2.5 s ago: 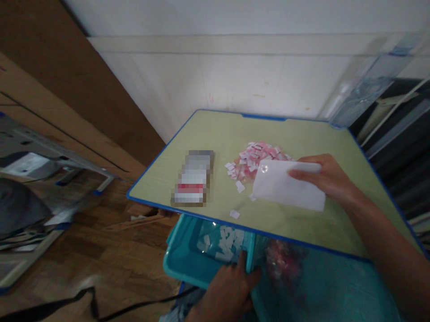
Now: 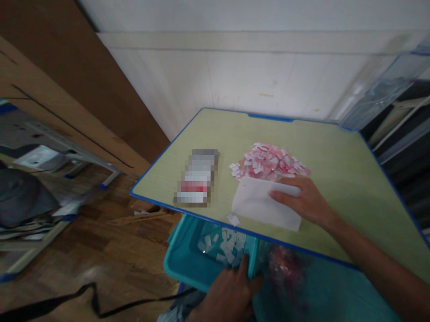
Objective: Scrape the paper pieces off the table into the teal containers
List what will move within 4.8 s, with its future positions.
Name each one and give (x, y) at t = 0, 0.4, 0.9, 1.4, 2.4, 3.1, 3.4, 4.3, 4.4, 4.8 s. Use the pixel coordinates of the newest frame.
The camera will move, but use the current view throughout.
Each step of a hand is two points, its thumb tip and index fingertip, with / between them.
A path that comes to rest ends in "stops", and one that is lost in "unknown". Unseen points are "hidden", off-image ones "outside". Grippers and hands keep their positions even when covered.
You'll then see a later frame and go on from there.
white plastic scraper: (267, 203) (261, 209) (274, 184) (292, 191) (278, 199) (273, 186) (286, 192) (283, 174) (279, 180) (238, 198)
white paper scrap: (233, 219) (229, 229) hidden hidden hidden hidden hidden hidden hidden hidden
right hand: (273, 191)/(276, 197) (267, 198)/(272, 204) (281, 178)/(280, 181) (293, 178)/(293, 180) (286, 202)/(275, 198) (277, 189)/(269, 185) (290, 197)/(279, 192) (296, 179)/(292, 173) (290, 182)/(285, 173) (246, 192)/(242, 186)

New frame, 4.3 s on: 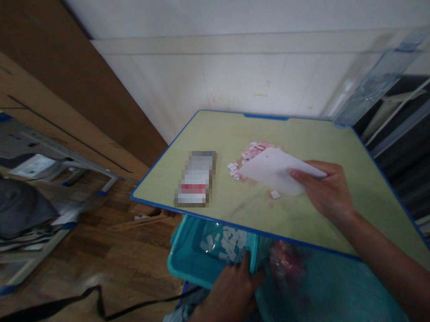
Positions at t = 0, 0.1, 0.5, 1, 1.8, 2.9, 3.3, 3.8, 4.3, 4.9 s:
white plastic scraper: (279, 171) (275, 177) (237, 197) (247, 194) (324, 159) (325, 177) (333, 180) (345, 186) (349, 194) (358, 196)
white paper scrap: hidden hidden hidden hidden (290, 194) (290, 194) (297, 192) (308, 202) (315, 214) (319, 215)
left hand: (254, 301)/(264, 276) (253, 299)/(263, 276) (253, 297)/(263, 276) (253, 296)/(264, 276) (253, 294)/(263, 272) stops
right hand: (291, 175)/(287, 169) (285, 178)/(281, 170) (244, 190)/(240, 185) (257, 188)/(251, 183) (333, 163)/(331, 158) (332, 173)/(332, 174) (339, 175)/(337, 175) (350, 180)/(345, 177) (351, 185)/(350, 185) (359, 185)/(358, 182)

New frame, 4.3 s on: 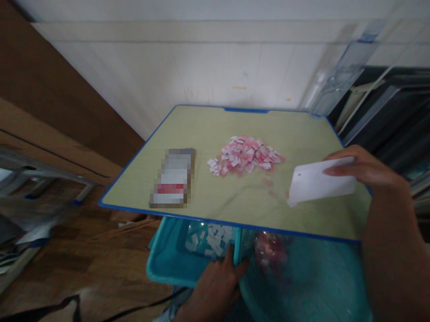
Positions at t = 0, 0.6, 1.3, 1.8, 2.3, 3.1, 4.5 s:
white plastic scraper: (322, 181) (329, 182) (292, 163) (288, 170) (292, 177) (301, 170) (303, 211)
right hand: (323, 173)/(323, 173) (330, 172)/(330, 169) (302, 162)/(299, 159) (296, 172)/(288, 167) (301, 180)/(292, 176) (311, 171)/(306, 167) (312, 211)/(309, 211)

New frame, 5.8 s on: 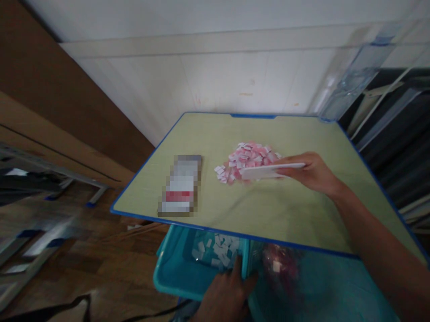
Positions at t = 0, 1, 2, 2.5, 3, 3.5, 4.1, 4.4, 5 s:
white plastic scraper: (270, 171) (274, 180) (283, 193) (282, 185) (277, 181) (295, 204) (319, 229) (335, 234) (296, 164)
right hand: (280, 175)/(274, 170) (282, 181)/(274, 176) (290, 195)/(278, 195) (289, 181)/(283, 178) (285, 179)/(279, 177) (304, 201)/(297, 200) (334, 233)/(321, 225) (349, 238)/(337, 232) (302, 160)/(307, 160)

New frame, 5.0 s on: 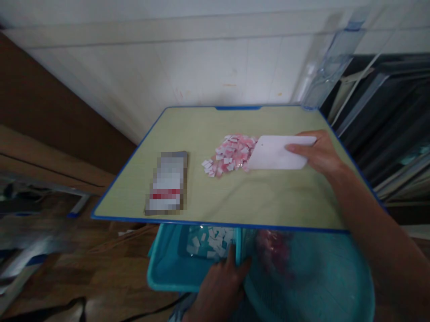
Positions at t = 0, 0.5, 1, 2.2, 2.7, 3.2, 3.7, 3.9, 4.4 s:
white plastic scraper: (280, 152) (279, 161) (273, 160) (273, 165) (272, 169) (261, 170) (254, 176) (263, 179) (273, 179)
right hand: (285, 148)/(290, 148) (283, 156)/(286, 157) (277, 155)/(279, 156) (277, 161)/(276, 160) (276, 164)/(274, 162) (266, 166)/(262, 164) (261, 175)/(254, 173) (271, 178)/(264, 176) (281, 177)/(274, 174)

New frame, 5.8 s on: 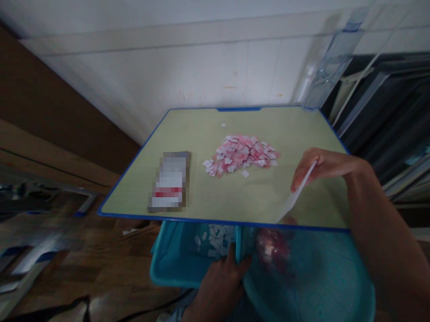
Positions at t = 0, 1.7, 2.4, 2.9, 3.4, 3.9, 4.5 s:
white plastic scraper: (296, 192) hidden hidden (302, 175) (278, 161) (281, 165) (251, 178)
white paper scrap: (245, 174) (245, 174) (245, 174) (245, 174) (246, 178) (250, 186) (221, 201)

